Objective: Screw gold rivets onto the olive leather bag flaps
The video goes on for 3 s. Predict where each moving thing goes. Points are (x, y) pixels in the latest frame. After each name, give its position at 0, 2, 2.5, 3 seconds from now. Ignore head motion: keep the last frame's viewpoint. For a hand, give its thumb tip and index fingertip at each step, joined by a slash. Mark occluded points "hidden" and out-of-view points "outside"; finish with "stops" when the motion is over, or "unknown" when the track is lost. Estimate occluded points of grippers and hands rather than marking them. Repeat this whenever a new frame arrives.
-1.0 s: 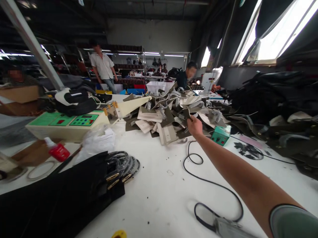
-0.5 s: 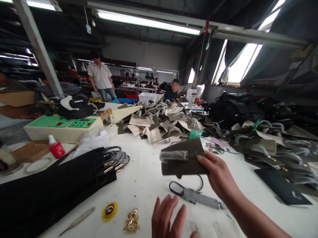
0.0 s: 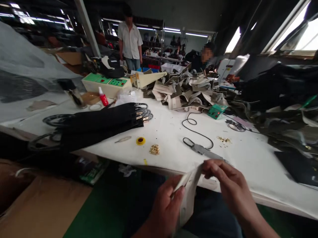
olive leather bag flap with beige lining: (189, 192) hidden (198, 165) (199, 164)
right hand: (212, 165)/(205, 165) (220, 148)/(213, 154) (209, 158)/(202, 164) (218, 154)/(209, 153)

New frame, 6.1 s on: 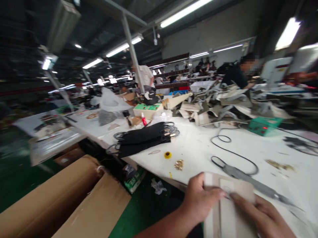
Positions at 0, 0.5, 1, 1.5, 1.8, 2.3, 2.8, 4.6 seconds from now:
olive leather bag flap with beige lining: (229, 210) (227, 214) (227, 216) (225, 218) (224, 216) (228, 215) (226, 202) hidden
left hand: (226, 198)/(221, 187) (225, 184)/(222, 179) (223, 183)/(222, 178) (222, 182)/(221, 176) (222, 181)/(224, 172) (224, 183)/(224, 178) (223, 183)/(222, 178) unknown
right hand: (234, 197)/(226, 190) (230, 186)/(235, 193) (228, 184)/(232, 188) unknown

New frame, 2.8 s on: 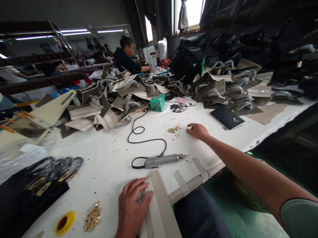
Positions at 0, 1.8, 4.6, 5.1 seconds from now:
right hand: (188, 130)/(188, 127) (179, 135)/(179, 139) (178, 135)/(178, 137) (178, 136)/(177, 137)

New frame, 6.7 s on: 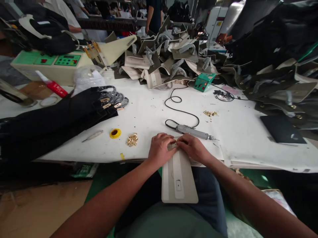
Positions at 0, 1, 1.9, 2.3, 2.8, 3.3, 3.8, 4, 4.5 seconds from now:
grey electric screwdriver: (194, 132) (194, 132) (199, 117) (198, 115) (191, 117) (190, 118) (187, 119) (186, 119) (188, 116)
left hand: (176, 148)/(176, 142) (177, 147)/(175, 142) (176, 148)/(176, 143) (177, 148)/(176, 143) (177, 148)/(176, 143) (177, 148)/(176, 143) (177, 147)/(177, 142) (177, 148)/(176, 142) (177, 148)/(175, 135)
right hand: (178, 142)/(178, 145) (176, 143)/(178, 144) (201, 120)/(196, 121) (182, 118)/(185, 125) (175, 122)/(179, 131) (173, 126)/(177, 132) (170, 127)/(176, 132) (170, 127)/(176, 134) (182, 122)/(187, 122)

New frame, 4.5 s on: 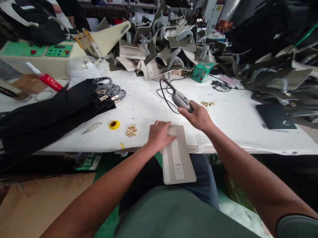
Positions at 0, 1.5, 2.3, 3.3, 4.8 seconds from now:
olive leather bag flap with beige lining: (177, 155) (126, 176) (126, 170) (149, 159) (181, 165)
grey electric screwdriver: (185, 104) (194, 119) stops
gold rivet: hidden hidden (127, 147) (152, 155) hidden
left hand: (175, 137)/(173, 125) (119, 173)/(125, 164) (123, 169)/(128, 164) (150, 169)/(152, 160) (171, 141)/(168, 127)
right hand: (179, 111)/(184, 111) (135, 134)/(133, 133) (128, 149)/(130, 148) (153, 158)/(154, 159) (179, 139)/(179, 142)

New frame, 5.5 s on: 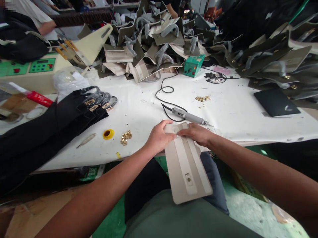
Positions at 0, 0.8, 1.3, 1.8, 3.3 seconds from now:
olive leather bag flap with beige lining: (186, 163) (174, 170) (174, 172) (172, 168) (173, 158)
left hand: (175, 136)/(173, 124) (171, 146)/(171, 135) (173, 147)/(174, 143) (170, 145)/(171, 141) (169, 146)/(171, 142)
right hand: (177, 135)/(179, 137) (175, 147)/(178, 146) (174, 146)/(176, 145) (208, 114)/(207, 116) (208, 105)/(206, 106)

